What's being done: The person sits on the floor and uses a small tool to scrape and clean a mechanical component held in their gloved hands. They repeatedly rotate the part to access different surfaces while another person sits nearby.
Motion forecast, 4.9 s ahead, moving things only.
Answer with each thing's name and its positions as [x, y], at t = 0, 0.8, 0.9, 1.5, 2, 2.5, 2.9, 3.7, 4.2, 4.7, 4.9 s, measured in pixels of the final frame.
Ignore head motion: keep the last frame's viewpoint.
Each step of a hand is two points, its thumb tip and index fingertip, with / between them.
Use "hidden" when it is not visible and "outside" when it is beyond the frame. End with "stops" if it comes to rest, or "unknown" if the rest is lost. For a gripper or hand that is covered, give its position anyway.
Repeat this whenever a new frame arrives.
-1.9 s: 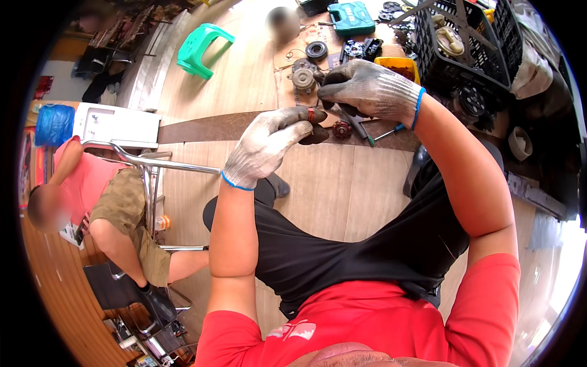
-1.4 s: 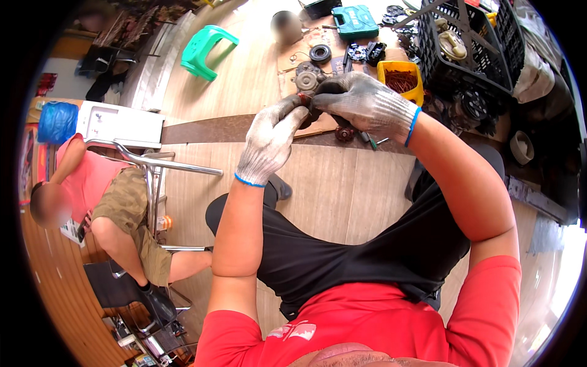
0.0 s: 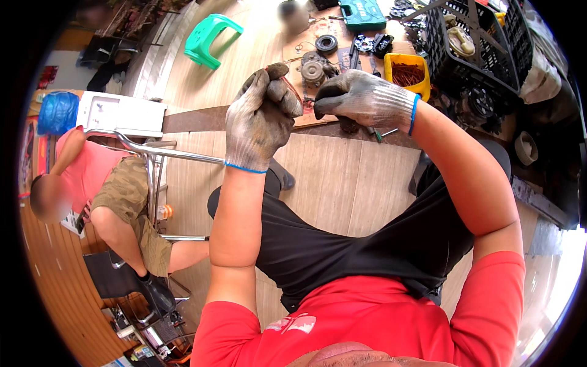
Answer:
coil of copper wire: [286, 84] [313, 91] [308, 86] [289, 91] [271, 97] [313, 99] [320, 102] [301, 77] [275, 91] [218, 94] [199, 105]
left hand: [258, 73]/[283, 68] [311, 103]/[318, 95] [306, 94]/[313, 87] [263, 73]/[280, 64] [245, 67]/[268, 60] [313, 102]/[324, 106] [312, 120]/[318, 103] [303, 85]/[310, 76] [253, 69]/[265, 63] [177, 87]/[194, 74] [157, 103]/[173, 88]
right hand: [339, 114]/[318, 113] [325, 98]/[318, 94] [322, 99]/[316, 98] [312, 113]/[311, 115] [324, 117]/[315, 112] [329, 97]/[324, 92] [340, 89]/[324, 86] [316, 100]/[309, 96] [295, 111]/[299, 109] [314, 119]/[318, 110] [325, 127]/[330, 119]

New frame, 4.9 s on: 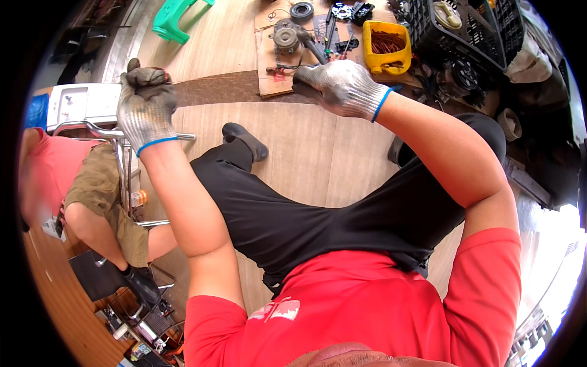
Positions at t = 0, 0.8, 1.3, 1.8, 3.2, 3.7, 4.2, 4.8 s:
coil of copper wire: [161, 75] [175, 53] [237, 33] [243, 29] [265, 28] [266, 28] [264, 21] [273, 22]
left hand: [119, 80]/[135, 62] [145, 49]/[161, 38] [206, 10]/[227, 4] [234, 28]/[256, 35] [258, 36]/[276, 35] [264, 33]/[273, 38] [259, 26]/[258, 14] [271, 27]/[261, 6]
right hand: [300, 90]/[304, 81] [346, 16]/[344, 8] [279, 63]/[260, 54] [280, 45]/[278, 43] [287, 20]/[276, 11] [273, 30]/[267, 26] [272, 23]/[262, 8] [278, 24]/[277, 17]

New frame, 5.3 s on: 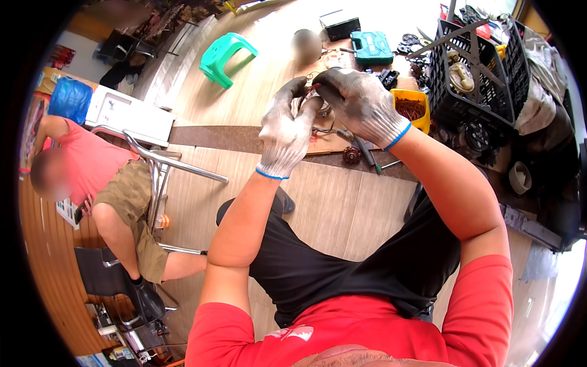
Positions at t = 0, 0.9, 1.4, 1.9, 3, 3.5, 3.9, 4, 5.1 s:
coil of copper wire: [310, 91] [322, 88] [325, 93] [334, 95] [340, 92] [340, 105] [340, 108] [340, 108] [323, 107]
left hand: [312, 96]/[306, 83] [321, 101]/[320, 100] [326, 103]/[330, 110] [334, 106]/[343, 117] [338, 110]/[354, 117] [336, 121]/[351, 138] [333, 121]/[349, 129] [334, 118]/[349, 128] [321, 114]/[332, 122]
right hand: [318, 89]/[322, 84] [330, 85]/[332, 82] [338, 88]/[331, 89] [339, 90]/[321, 83] [342, 76]/[320, 78] [343, 99]/[320, 95] [336, 97]/[324, 100] [336, 95]/[324, 98] [330, 97]/[327, 92]

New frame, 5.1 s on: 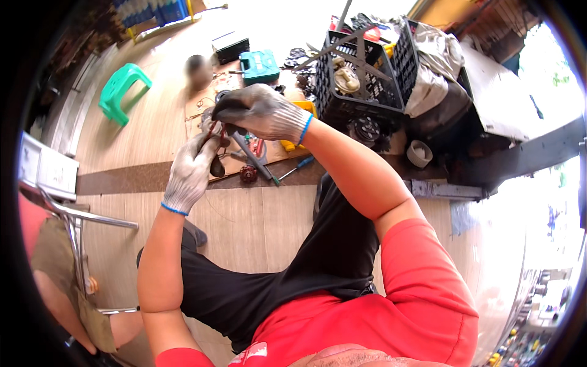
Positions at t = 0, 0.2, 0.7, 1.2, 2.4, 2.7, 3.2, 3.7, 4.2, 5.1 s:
coil of copper wire: [216, 130] [221, 151] [225, 138] [227, 135] [227, 122] [234, 133] [237, 151] [248, 173] [245, 169] [248, 168]
left hand: [215, 137]/[226, 144] [201, 141]/[230, 140] [215, 134]/[240, 141] [220, 136]/[241, 140] [217, 137]/[219, 135] [226, 143]/[224, 142] [230, 163]/[226, 157] [241, 181]/[239, 178] [233, 178]/[233, 186] [242, 181]/[233, 176]
right hand: [223, 120]/[220, 115] [227, 129]/[221, 125] [232, 126]/[224, 121] [232, 125]/[223, 120] [245, 118]/[231, 99] [237, 141]/[239, 128] [245, 158]/[245, 145] [257, 178]/[262, 164] [261, 163]/[266, 153] [264, 161]/[265, 153]

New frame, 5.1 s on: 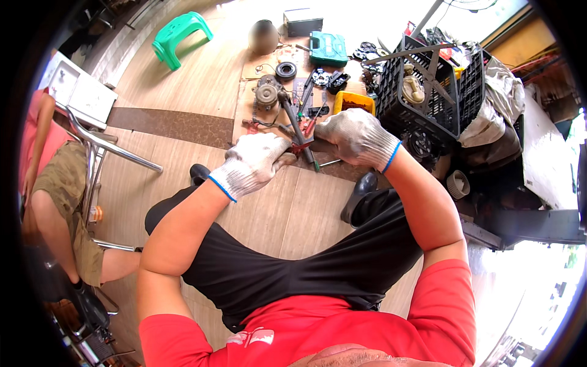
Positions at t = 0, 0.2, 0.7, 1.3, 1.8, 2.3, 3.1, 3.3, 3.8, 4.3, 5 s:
coil of copper wire: [301, 146] [300, 145] [303, 122] [299, 125] [303, 136] [303, 140] [301, 123] [304, 130] [298, 142] [298, 139] [296, 151]
left hand: [291, 157]/[283, 150] [289, 154]/[281, 148] [273, 138]/[273, 109] [284, 133]/[286, 115] [283, 144]/[278, 139] [281, 151]/[282, 138] [289, 133]/[289, 135] [295, 140]/[294, 141] [291, 150]/[289, 148] [287, 146]/[284, 139] [288, 159]/[285, 148]
right hand: [320, 144]/[322, 136] [318, 143]/[322, 134] [322, 126]/[332, 120] [317, 127]/[326, 121] [320, 139]/[325, 130] [318, 141]/[321, 129] [323, 133]/[312, 104] [311, 135]/[312, 119] [307, 147]/[307, 136] [308, 145]/[306, 131] [308, 157]/[315, 146]

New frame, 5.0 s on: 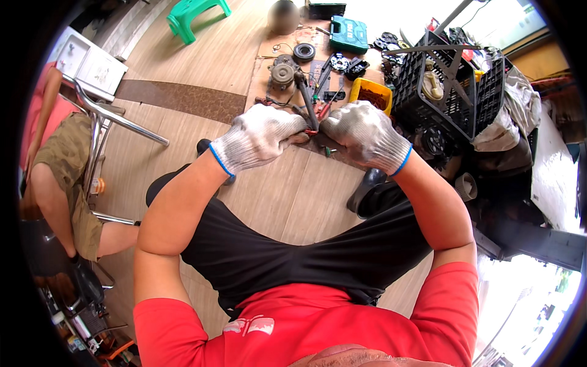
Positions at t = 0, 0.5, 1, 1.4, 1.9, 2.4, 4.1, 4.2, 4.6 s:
coil of copper wire: [312, 133] [313, 132] [310, 47] [290, 49] [290, 46] [313, 69] [283, 59] [275, 53] [304, 79]
left hand: [302, 140]/[300, 129] [303, 133]/[310, 116] [295, 70]/[301, 67] [284, 40]/[304, 36] [290, 53]/[294, 63] [308, 83]/[310, 77] [280, 67]/[282, 69] [272, 59]/[276, 72] [301, 85]/[299, 99]
right hand: [324, 140]/[331, 129] [333, 135]/[341, 131] [326, 72]/[332, 75] [300, 77]/[288, 84] [318, 71]/[317, 61] [316, 58]/[312, 56] [315, 77]/[314, 81] [317, 93]/[316, 89] [308, 87]/[298, 53]

